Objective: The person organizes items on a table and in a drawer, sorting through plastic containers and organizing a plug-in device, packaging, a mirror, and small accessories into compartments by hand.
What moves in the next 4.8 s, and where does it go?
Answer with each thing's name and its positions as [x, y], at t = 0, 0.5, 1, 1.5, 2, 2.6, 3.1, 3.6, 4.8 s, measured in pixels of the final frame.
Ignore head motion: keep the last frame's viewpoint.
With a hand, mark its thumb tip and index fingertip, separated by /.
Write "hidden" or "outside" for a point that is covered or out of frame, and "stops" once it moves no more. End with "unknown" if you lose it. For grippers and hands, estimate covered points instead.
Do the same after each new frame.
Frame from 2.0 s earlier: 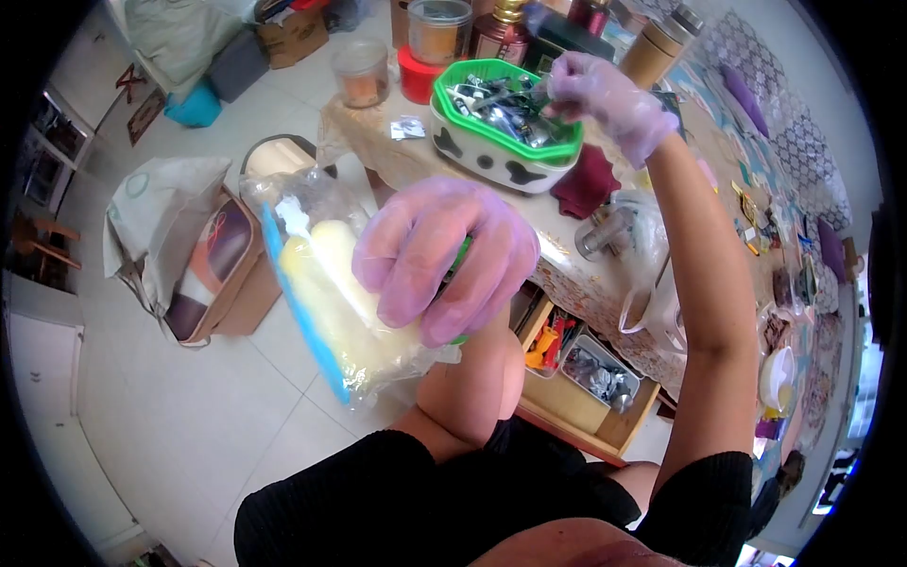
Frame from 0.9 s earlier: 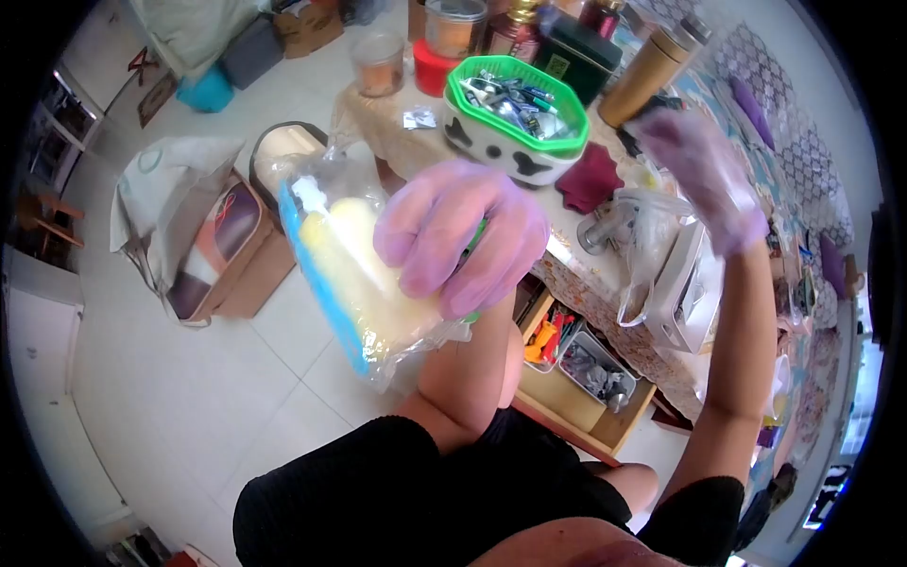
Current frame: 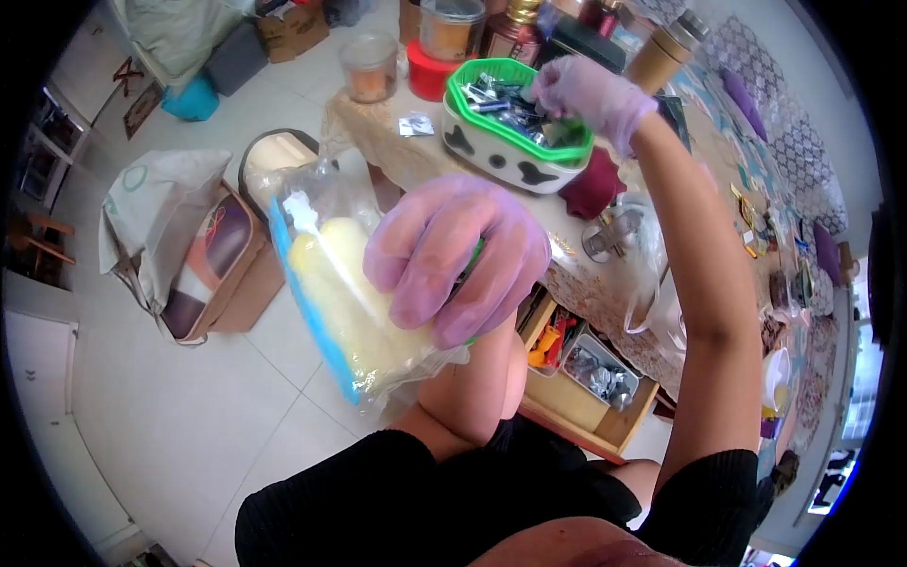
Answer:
clear packet with sponge brush and blue handle: [344, 295] [359, 294] [382, 296] [378, 284] [390, 304] [359, 291] [409, 293] [389, 310] [363, 282]
green and white plug-in device: [468, 291] [482, 292] [503, 298] [495, 292] [513, 317] [477, 306] [501, 326] [504, 325] [478, 290]
left hand: [377, 295]/[371, 284] [386, 290]/[390, 286] [404, 288]/[420, 297] [402, 288]/[414, 288] [417, 297]/[428, 304] [385, 285]/[388, 286] [425, 280]/[428, 290] [415, 302]/[422, 303] [382, 283]/[401, 283]
right hand: [533, 100]/[531, 98] [542, 106]/[546, 99] [603, 96]/[599, 99] [740, 198]/[731, 193] [618, 114]/[607, 105] [558, 46]/[560, 44] [744, 210]/[739, 206] [680, 192]/[678, 182] [553, 138]/[555, 120]

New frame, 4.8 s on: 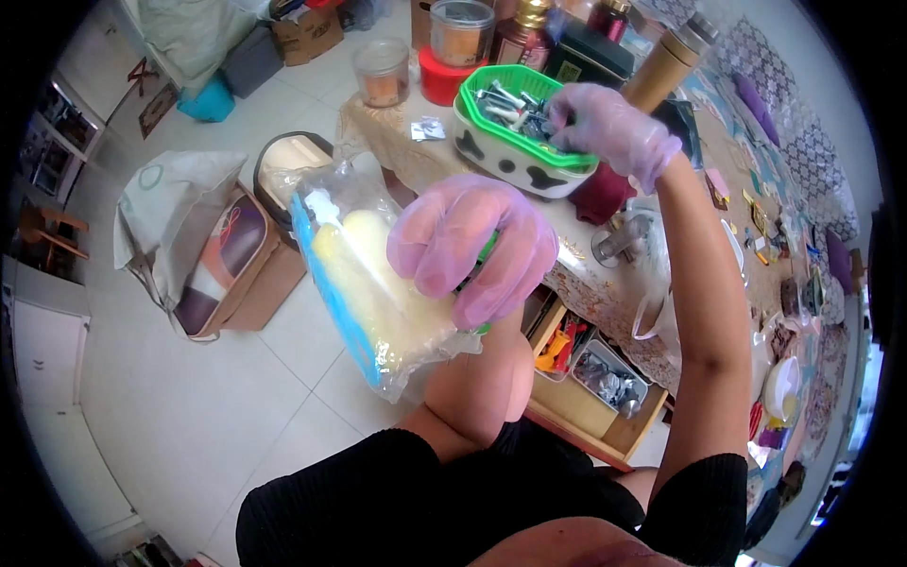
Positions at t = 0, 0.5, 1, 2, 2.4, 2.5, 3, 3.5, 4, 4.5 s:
clear packet with sponge brush and blue handle: [368, 281] [373, 278] [376, 276] [370, 244] [364, 248] [363, 247] [372, 251] [392, 254] [395, 259] [380, 258]
green and white plug-in device: [479, 291] [488, 290] [487, 289] [464, 272] [456, 274] [456, 275] [466, 278] [489, 281] [493, 286] [477, 282]
left hand: [386, 283]/[404, 283] [393, 278]/[406, 285] [395, 266]/[409, 274] [381, 216]/[382, 231] [381, 217]/[384, 231] [380, 219]/[383, 233] [393, 223]/[397, 240] [414, 226]/[418, 244] [413, 229]/[420, 248] [399, 227]/[403, 248]
right hand: [562, 143]/[564, 125] [533, 138]/[524, 104] [581, 152]/[572, 116] [503, 94]/[512, 90] [556, 64]/[563, 68] [564, 77]/[569, 79] [579, 99]/[565, 80] [586, 110]/[568, 95] [591, 126]/[591, 125] [617, 77]/[606, 66]

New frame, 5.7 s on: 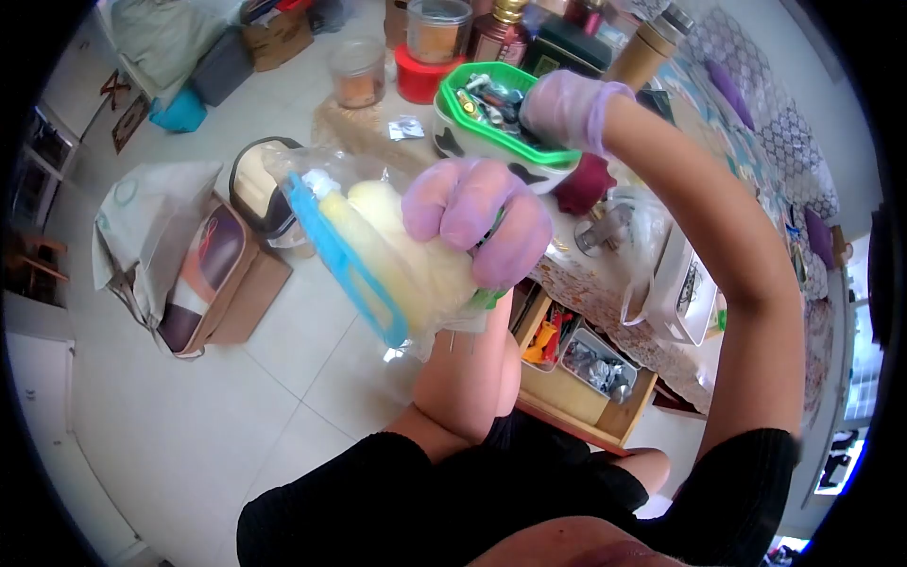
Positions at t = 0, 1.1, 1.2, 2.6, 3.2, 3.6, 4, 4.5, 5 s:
clear packet with sponge brush and blue handle: [374, 255] [361, 256] [361, 253] [351, 233] [375, 189] [407, 199] [465, 207] [416, 210] [372, 198]
green and white plug-in device: [479, 288] [462, 287] [462, 285] [443, 273] [468, 243] [490, 248] [528, 258] [508, 260] [462, 246]
small square mirror: hidden hidden hidden hidden [607, 98] [706, 174] [726, 242] hidden hidden
left hand: [403, 228]/[413, 242] [390, 221]/[392, 240] [388, 220]/[388, 239] [370, 210]/[368, 225] [405, 159]/[392, 181] [416, 174]/[419, 176] [470, 181]/[471, 180] [432, 182]/[430, 203] [385, 171]/[384, 191]
right hand: [551, 123]/[551, 122] [541, 126]/[555, 129] [553, 131]/[564, 132] [538, 159]/[550, 154] [612, 111]/[603, 97] [713, 186]/[704, 174] [731, 248]/[731, 249] [693, 161]/[691, 159] [551, 117]/[549, 112]

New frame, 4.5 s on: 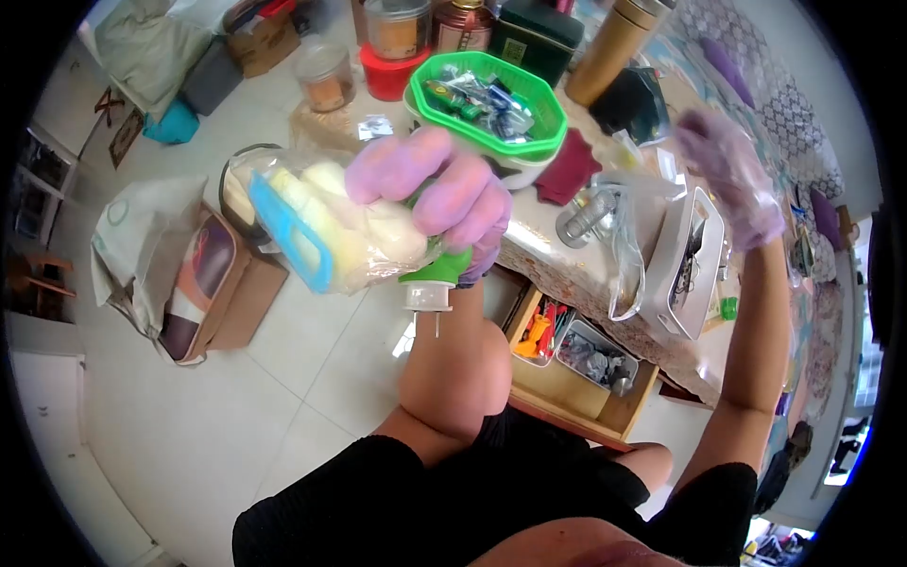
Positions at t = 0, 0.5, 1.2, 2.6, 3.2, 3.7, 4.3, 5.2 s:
clear packet with sponge brush and blue handle: [333, 224] [301, 213] [297, 213] [294, 250] [316, 247] [313, 245] [319, 238] [314, 233]
green and white plug-in device: [437, 268] [391, 255] [384, 254] [394, 275] [422, 275] [419, 275] [425, 275] [412, 275]
small clear packet with blue item: hidden hidden hidden [448, 93] [458, 86] [466, 80] [491, 62] [501, 87]
left hand: [348, 193]/[347, 215] [310, 185]/[312, 205] [303, 180]/[303, 202] [313, 208]/[308, 231] [331, 207]/[335, 231] [329, 206]/[332, 230] [333, 202]/[337, 219] [328, 198]/[331, 222]
right hand: [679, 139]/[678, 138] [521, 103]/[519, 98] [550, 65]/[541, 60] [492, 105]/[480, 100] [464, 106]/[429, 91] [473, 96]/[454, 73] [505, 43]/[489, 63] [490, 75]/[485, 65]

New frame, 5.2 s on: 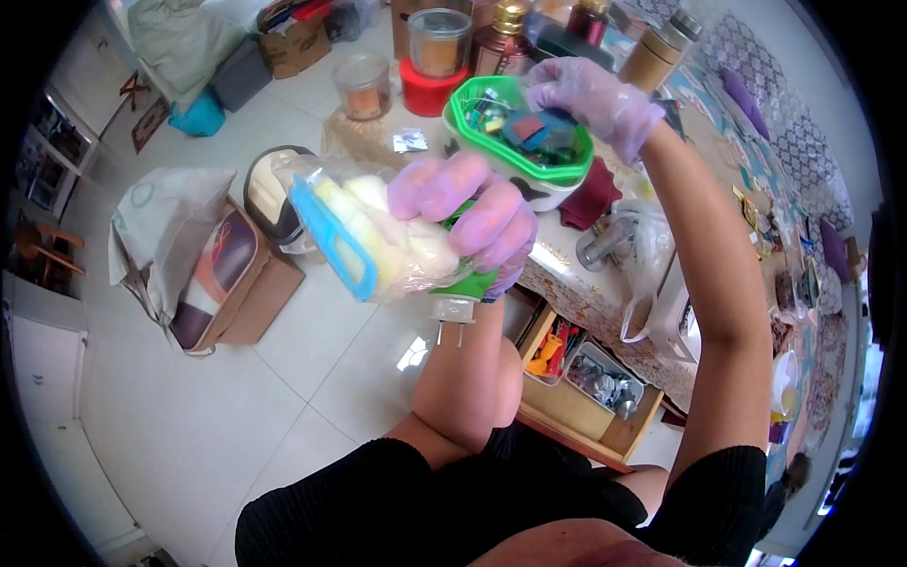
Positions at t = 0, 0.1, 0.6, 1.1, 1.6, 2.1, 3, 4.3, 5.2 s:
clear packet with sponge brush and blue handle: [371, 234] [368, 234] [372, 175] [374, 147] [422, 150] [457, 149] [352, 185] [382, 176] [524, 111]
green and white plug-in device: [461, 281] [453, 278] [458, 237] [472, 211] [521, 218] [546, 220] [433, 224] [498, 228] [603, 247]
small clear packet with blue item: [536, 113] [538, 114] [552, 113] [582, 92] [736, 247] [712, 273] hidden hidden hidden
small teal plastic piece: hidden hidden [509, 133] [509, 133] [509, 133] [509, 133] [502, 125] [579, 120] hidden
left hand: [387, 202]/[389, 225] [386, 200]/[389, 223] [387, 187]/[405, 157] [376, 180]/[413, 111] [431, 175]/[443, 118] [463, 168]/[479, 119] [365, 169]/[362, 163] [398, 160]/[393, 159] [526, 143]/[513, 111]
right hand: [526, 101]/[521, 91] [530, 101]/[527, 96] [557, 108]/[544, 93] [606, 109]/[587, 66] [737, 258]/[731, 228] [737, 287]/[720, 264] [495, 114]/[506, 108] [569, 98]/[536, 80] [729, 345]/[728, 340]

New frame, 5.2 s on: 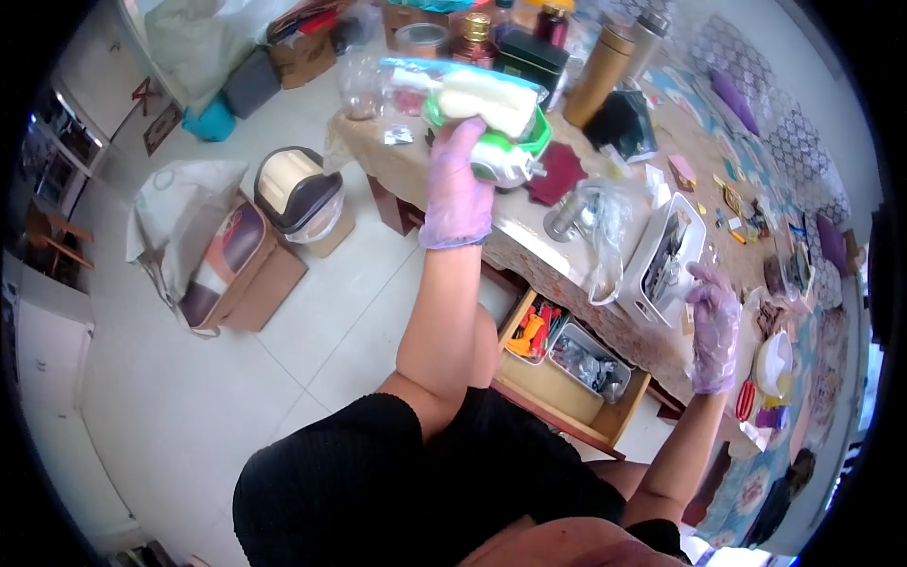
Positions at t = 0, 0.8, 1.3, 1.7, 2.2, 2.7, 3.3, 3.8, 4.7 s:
clear packet with sponge brush and blue handle: [475, 96] [708, 354] [678, 395] [647, 384] [662, 386] [662, 383] [662, 385] [659, 383] [646, 385]
green and white plug-in device: [499, 159] [678, 429] [642, 410] [627, 398] [617, 380] [625, 377] stops
left hand: [475, 119]/[468, 98] [670, 368]/[669, 370] [573, 321]/[581, 322] [578, 348]/[579, 335] [573, 351]/[578, 327] [569, 361]/[561, 360] [573, 362]/[573, 348] [634, 349]/[638, 346] [690, 326]/[690, 308]
right hand: [698, 303]/[694, 296] [716, 370]/[701, 346] [681, 408]/[678, 386] [656, 396]/[658, 380] [669, 400]/[669, 385] [668, 397]/[669, 384] [668, 400]/[670, 384] [667, 399]/[670, 382] [655, 396]/[656, 384]

